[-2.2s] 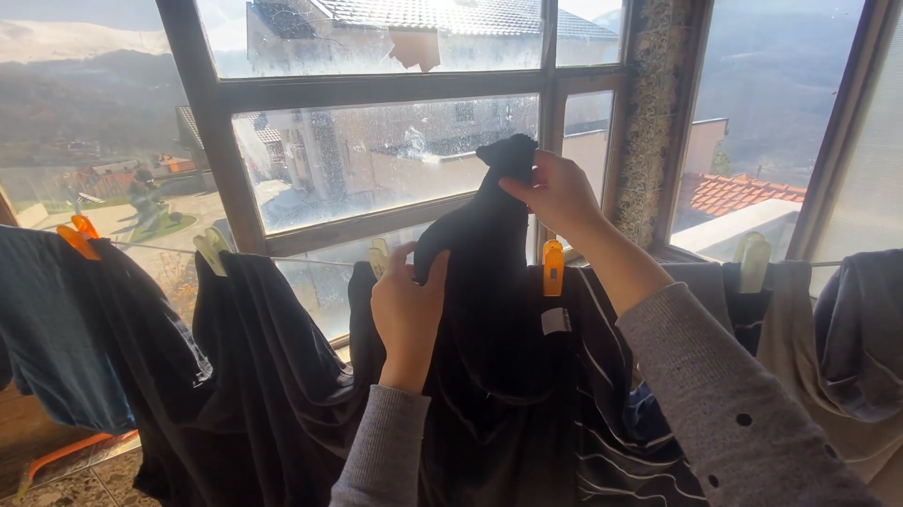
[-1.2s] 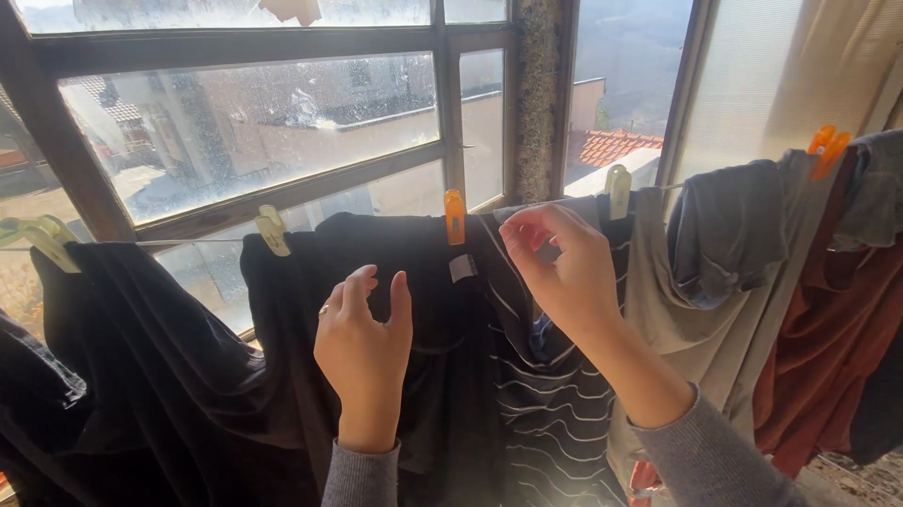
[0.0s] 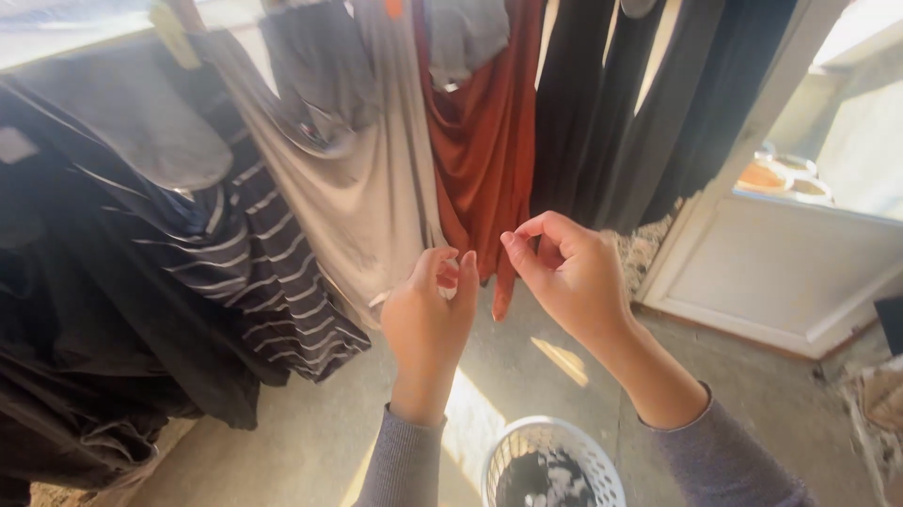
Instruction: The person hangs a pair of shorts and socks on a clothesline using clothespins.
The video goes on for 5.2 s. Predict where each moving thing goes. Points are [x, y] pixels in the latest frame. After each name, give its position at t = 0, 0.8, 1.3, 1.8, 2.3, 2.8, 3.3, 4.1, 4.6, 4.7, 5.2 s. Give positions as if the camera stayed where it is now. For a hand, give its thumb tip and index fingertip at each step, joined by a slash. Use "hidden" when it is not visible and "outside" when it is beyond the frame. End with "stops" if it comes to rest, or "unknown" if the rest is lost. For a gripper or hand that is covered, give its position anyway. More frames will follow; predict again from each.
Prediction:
black sock with gray logo: hidden hidden hidden hidden hidden hidden hidden outside [574, 484] [574, 481] [569, 451]
black sock with white lettering: hidden hidden hidden hidden hidden hidden hidden outside [558, 477] [556, 472] [550, 444]
left hand: [468, 259]/[456, 255] [557, 349]/[547, 351] [534, 403]/[526, 410] [523, 475]/[515, 479] outside outside outside [549, 484]/outside [567, 468]/[569, 477] [564, 474]/[565, 481] [556, 452]/[561, 456]
right hand: [511, 241]/[513, 243] [599, 323]/[602, 326] [613, 389]/[614, 395] [591, 467]/[591, 478] outside [549, 505]/outside outside outside outside outside/[573, 505] [571, 491]/[569, 480]

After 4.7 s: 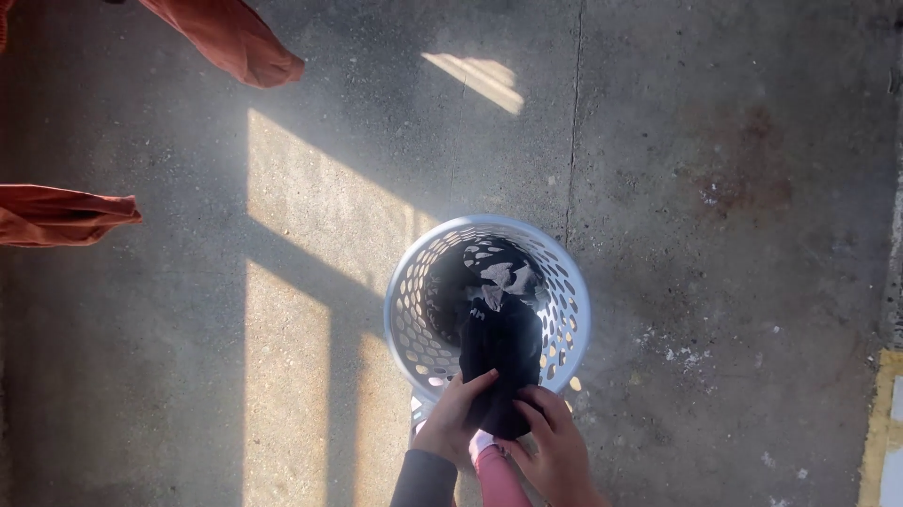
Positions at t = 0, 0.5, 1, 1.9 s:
black sock with gray logo: [515, 361] [498, 365] [453, 408] outside
black sock with white lettering: [484, 355] [460, 360] [384, 393] outside
left hand: [496, 370]/[501, 363] [471, 389]/[486, 356] [385, 457]/[396, 410] outside
right hand: [502, 436]/[516, 404] [508, 459]/[502, 440] [542, 457]/[531, 409] outside

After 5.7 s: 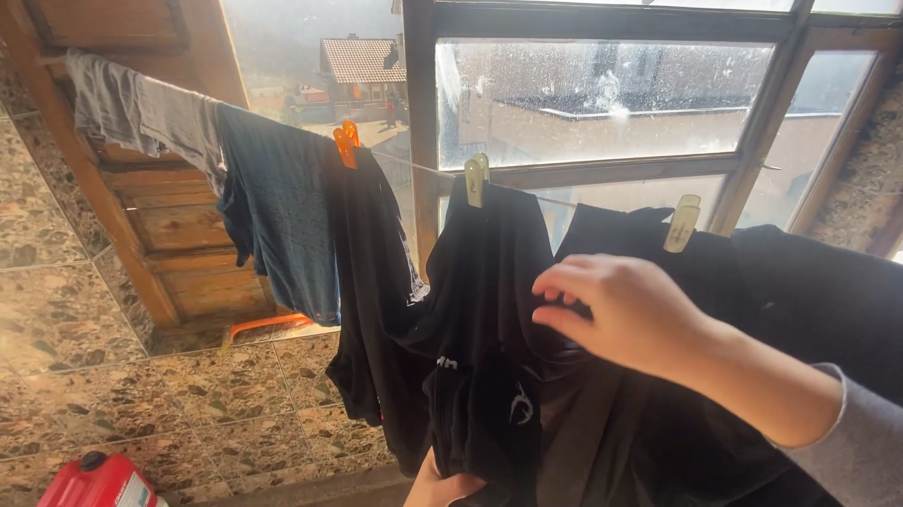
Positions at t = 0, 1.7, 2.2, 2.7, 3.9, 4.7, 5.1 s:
black sock with gray logo: [504, 422] [413, 155] [435, 228] [441, 232] [427, 216] stops
black sock with white lettering: [451, 411] hidden hidden [373, 328] [569, 293] [568, 216] [551, 263]
right hand: [543, 317]/[545, 291] [420, 1]/[409, 8] [393, 168]/[419, 152] [418, 219]/[419, 147] [549, 187]/[564, 169] [556, 109]/[572, 85] [551, 152]/[561, 135]

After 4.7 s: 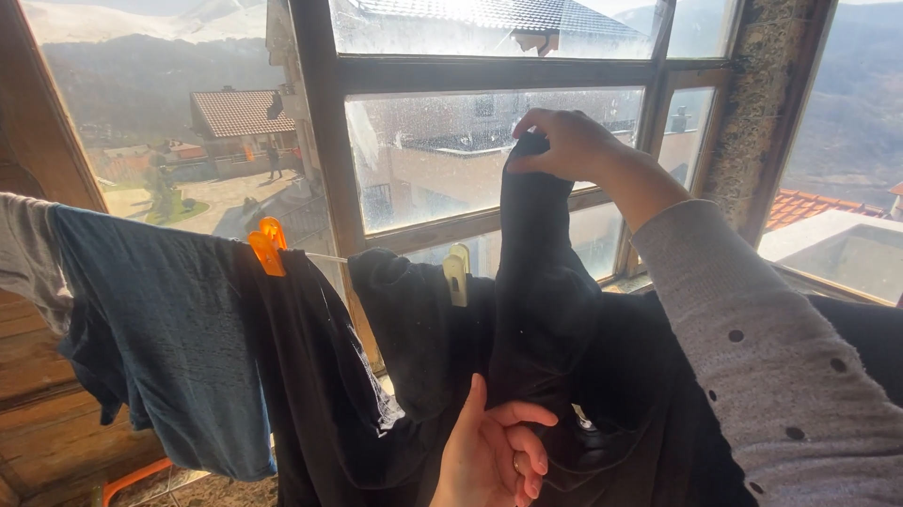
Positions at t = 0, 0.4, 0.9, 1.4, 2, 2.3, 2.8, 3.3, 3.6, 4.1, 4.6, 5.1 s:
black sock with white lettering: [543, 282] [543, 342] [543, 342] [543, 342] [543, 342] hidden hidden hidden hidden hidden hidden hidden
left hand: [480, 378]/[555, 424] [486, 408]/[550, 445] [504, 457]/[542, 475] outside outside unknown
right hand: [509, 168]/[516, 140] [520, 218]/[523, 196] [596, 344]/[619, 371] outside unknown

